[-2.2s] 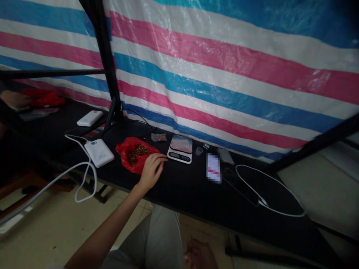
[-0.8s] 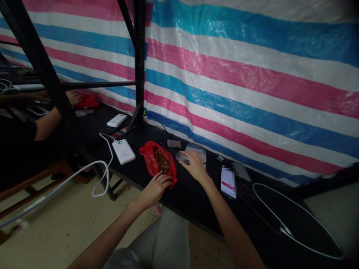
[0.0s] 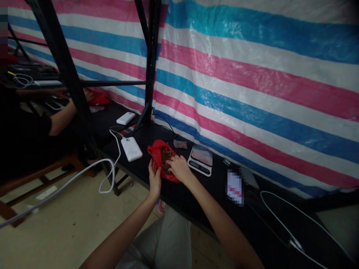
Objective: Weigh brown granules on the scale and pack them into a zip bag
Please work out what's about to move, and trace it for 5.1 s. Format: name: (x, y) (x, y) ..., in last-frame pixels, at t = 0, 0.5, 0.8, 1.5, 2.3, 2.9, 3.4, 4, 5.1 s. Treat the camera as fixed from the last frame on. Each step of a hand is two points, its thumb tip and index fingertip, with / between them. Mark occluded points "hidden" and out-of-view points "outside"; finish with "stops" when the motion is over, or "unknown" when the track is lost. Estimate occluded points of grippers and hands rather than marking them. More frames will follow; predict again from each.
small clear plastic cup: (169, 161) (179, 158) (212, 158) (222, 153) (225, 159) (219, 169) stops
left hand: (159, 167)/(152, 158) (162, 167)/(153, 158) (197, 160)/(200, 153) (216, 159)/(216, 150) (212, 155)/(213, 147) (207, 155)/(208, 143) (195, 183)/(199, 177) (206, 185)/(213, 182) (158, 161)/(152, 151)
right hand: (169, 168)/(167, 162) (178, 162)/(179, 153) (211, 162)/(212, 156) (223, 157)/(223, 151) (225, 160)/(231, 151) (224, 170)/(231, 166) (234, 185)/(225, 184) (223, 190)/(212, 185) unknown

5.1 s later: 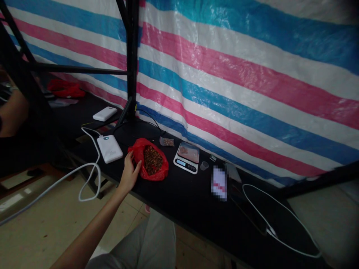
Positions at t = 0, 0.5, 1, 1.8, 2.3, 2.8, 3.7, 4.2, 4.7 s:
small clear plastic cup: (204, 166) (204, 166) (204, 166) (202, 157) (157, 155) (154, 159) (211, 159) (207, 145) (202, 144)
left hand: (140, 161)/(133, 151) (137, 160)/(122, 151) (140, 159)/(130, 151) (142, 161)/(137, 152) (141, 162)/(138, 151) (142, 163)/(139, 153) (196, 159)/(199, 147) (199, 151)/(201, 145) (198, 155)/(200, 150)

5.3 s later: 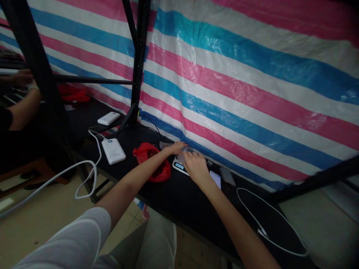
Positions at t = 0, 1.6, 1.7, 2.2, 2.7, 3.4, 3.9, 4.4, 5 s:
red plastic bag of brown granules: (150, 160) (147, 168) (148, 167) (150, 162) (150, 162) (150, 162) (150, 162) (148, 165) (151, 168)
small clear plastic cup: (183, 156) (151, 166) (151, 166) (180, 157) (199, 154) (198, 147) (193, 152) (151, 165) (163, 169)
left hand: (185, 153)/(189, 146) (153, 145)/(152, 151) (152, 145)/(152, 150) (163, 148)/(162, 139) (186, 154)/(188, 148) (196, 152)/(195, 148) (192, 155)/(193, 147) (152, 157)/(151, 143) (144, 161)/(147, 158)
right hand: (183, 161)/(183, 155) (149, 167)/(151, 162) (148, 168)/(149, 162) (179, 161)/(181, 154) (197, 157)/(200, 152) (201, 148)/(197, 145) (195, 155)/(193, 148) (153, 170)/(150, 163) (168, 170)/(165, 166)

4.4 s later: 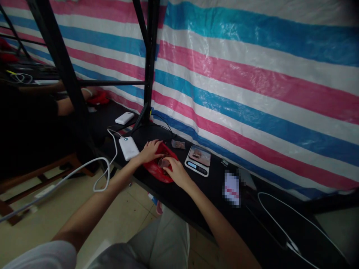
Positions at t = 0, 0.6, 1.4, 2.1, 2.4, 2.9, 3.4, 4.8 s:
red plastic bag of brown granules: (160, 163) (163, 167) (167, 164) (169, 163) (165, 159) (165, 159) (165, 159) (159, 166)
small clear plastic cup: (164, 163) (176, 167) (170, 164) (181, 153) (211, 155) (224, 159) (220, 152) (172, 166)
clear zip bag: (199, 155) (199, 155) (199, 155) (199, 155) (202, 155) (204, 155) (207, 156) (200, 155)
left hand: (164, 155)/(164, 142) (157, 159)/(160, 157) (163, 150)/(166, 149) (164, 148)/(161, 142) (201, 159)/(202, 147) (210, 162)/(208, 153) (217, 159)/(215, 154) (167, 161)/(170, 151)
right hand: (165, 169)/(162, 161) (180, 169)/(178, 165) (174, 168)/(168, 161) (181, 159)/(182, 152) (210, 158)/(211, 152) (225, 161)/(226, 158) (221, 155)/(218, 149) (171, 171)/(170, 161)

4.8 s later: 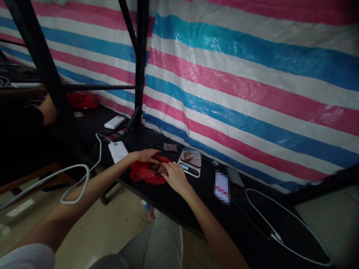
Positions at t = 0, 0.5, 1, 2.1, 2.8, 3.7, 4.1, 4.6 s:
small clear plastic cup: (163, 169) (162, 169) (160, 168) (202, 158) (205, 152) (206, 150) (207, 163) (205, 166)
left hand: (158, 164)/(162, 154) (154, 157)/(156, 158) (154, 153)/(156, 155) (181, 154)/(182, 146) (202, 156)/(202, 152) (197, 157)/(199, 151) (197, 156)/(198, 146) (185, 156)/(186, 156)
right hand: (162, 173)/(162, 164) (165, 171)/(162, 167) (160, 171)/(159, 163) (201, 161)/(203, 156) (205, 154)/(205, 150) (208, 153)/(205, 146) (207, 165)/(208, 160) (205, 169)/(207, 164)

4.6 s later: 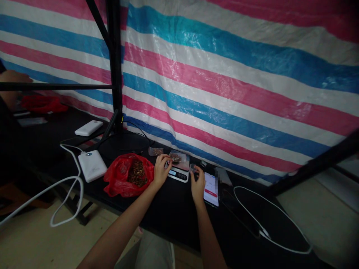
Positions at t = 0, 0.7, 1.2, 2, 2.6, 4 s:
clear zip bag: (178, 158) (178, 158) (178, 158) (175, 176) (179, 172) (182, 176)
left hand: (171, 161)/(172, 161) (167, 162)/(170, 160) (166, 162)/(171, 159) (177, 165)/(178, 167) (179, 171)/(179, 168) (184, 179)/(184, 174)
right hand: (193, 172)/(195, 167) (194, 174)/(196, 169) (190, 166)/(193, 161) (183, 169)/(182, 170) (188, 169)/(188, 165) (188, 170)/(188, 169)

